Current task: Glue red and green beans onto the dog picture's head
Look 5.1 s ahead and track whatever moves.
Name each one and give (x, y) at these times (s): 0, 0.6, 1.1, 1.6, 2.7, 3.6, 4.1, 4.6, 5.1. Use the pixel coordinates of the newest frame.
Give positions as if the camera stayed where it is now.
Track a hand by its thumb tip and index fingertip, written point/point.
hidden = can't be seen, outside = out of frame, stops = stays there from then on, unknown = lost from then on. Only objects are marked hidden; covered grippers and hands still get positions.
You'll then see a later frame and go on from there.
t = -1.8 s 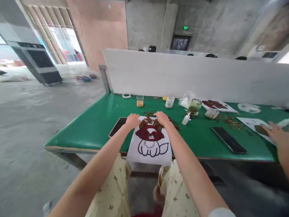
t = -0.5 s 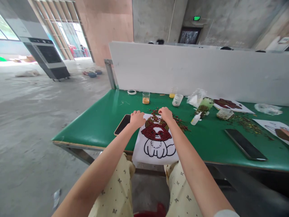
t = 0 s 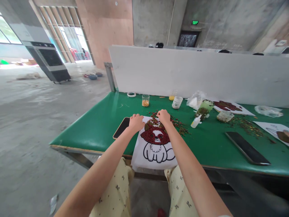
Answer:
small red bean: (157, 115) (157, 121) (159, 135) (158, 137) (158, 137) (159, 137) (159, 137) hidden hidden
left hand: (143, 122)/(143, 119) (144, 123)/(143, 119) (146, 124)/(145, 121) (146, 125)/(145, 121) (147, 126)/(145, 120) (148, 127)/(145, 121) (147, 127)/(145, 120) (148, 126)/(145, 121) (150, 128)/(149, 125)
right hand: (157, 115)/(158, 116) (157, 121)/(158, 122) (160, 135)/(161, 138) (158, 138)/(160, 139) (160, 137)/(159, 138) (161, 136)/(160, 137) (161, 137)/(160, 137) (162, 128)/(164, 129) (164, 115)/(163, 117)

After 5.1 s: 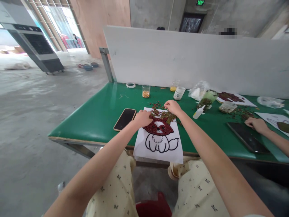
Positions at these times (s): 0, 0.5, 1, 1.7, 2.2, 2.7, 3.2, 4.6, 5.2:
small red bean: hidden hidden hidden hidden (159, 104) (154, 113) (158, 129) stops
left hand: (152, 119)/(150, 116) (154, 124)/(153, 123) (155, 126)/(156, 125) (154, 126)/(154, 124) (153, 124)/(153, 122) (149, 120)/(148, 117) (148, 121)/(146, 116) (149, 122)/(146, 118) (149, 122)/(147, 119)
right hand: (165, 106)/(164, 108) (162, 105)/(161, 105) (161, 105)/(160, 106) (160, 105)/(159, 106) (160, 104)/(160, 106) (156, 112)/(156, 114) (160, 130)/(160, 131) stops

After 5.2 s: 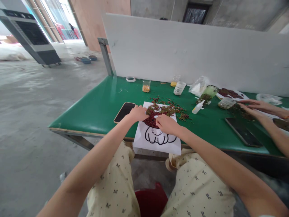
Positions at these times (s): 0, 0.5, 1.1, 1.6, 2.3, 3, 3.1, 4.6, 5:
right hand: (158, 123)/(158, 125) (158, 123)/(158, 125) (160, 122)/(160, 125) (161, 122)/(161, 126) (160, 123)/(159, 126) (161, 123)/(161, 127) (161, 123)/(161, 127) (166, 115)/(167, 112) (181, 97)/(183, 98)

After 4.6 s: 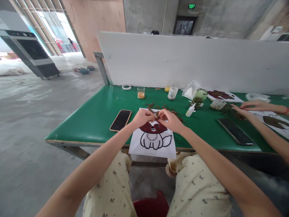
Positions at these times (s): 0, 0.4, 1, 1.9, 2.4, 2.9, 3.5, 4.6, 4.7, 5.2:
left hand: (157, 117)/(156, 120) (147, 113)/(144, 117) (141, 117)/(137, 120) (134, 113)/(138, 111) (137, 113)/(139, 111) (131, 109)/(131, 102) (136, 109)/(132, 101) (137, 112)/(134, 103) stops
right hand: (159, 120)/(160, 117) (173, 103)/(175, 103) (171, 104)/(169, 103) (177, 115)/(170, 112) (181, 116)/(173, 114) (182, 118)/(176, 116) (178, 118)/(177, 119) (184, 119)/(181, 118) (185, 120)/(182, 119) (187, 121)/(185, 120)

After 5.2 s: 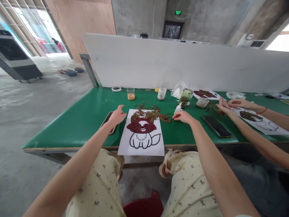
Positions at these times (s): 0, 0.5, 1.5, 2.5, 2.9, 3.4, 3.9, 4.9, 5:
left hand: (126, 114)/(124, 106) (126, 115)/(124, 107) (127, 117)/(131, 116) (131, 119)/(137, 117) (135, 121)/(140, 115) (129, 117)/(133, 113) (129, 119)/(134, 116) (122, 117)/(124, 105) (122, 117)/(124, 106)
right hand: (175, 120)/(173, 119) (170, 119)/(171, 120) (146, 116)/(138, 114) (165, 113)/(159, 112) (153, 114)/(147, 114) (145, 118)/(138, 115) (156, 115)/(148, 112) (152, 112)/(152, 110) (151, 112)/(150, 111)

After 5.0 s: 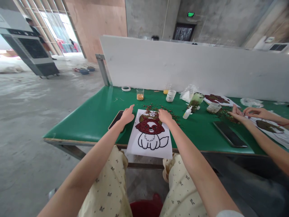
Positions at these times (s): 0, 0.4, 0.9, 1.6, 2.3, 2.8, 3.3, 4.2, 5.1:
small red bean: hidden hidden hidden hidden hidden hidden hidden (149, 106) (148, 120)
right hand: (159, 113)/(158, 111) (153, 116)/(149, 113) (157, 115)/(153, 113) (164, 112)/(165, 113) (164, 109)/(163, 110) (152, 106)/(149, 107) (150, 106)/(149, 107) (150, 105)/(149, 106) (153, 127)/(151, 127)

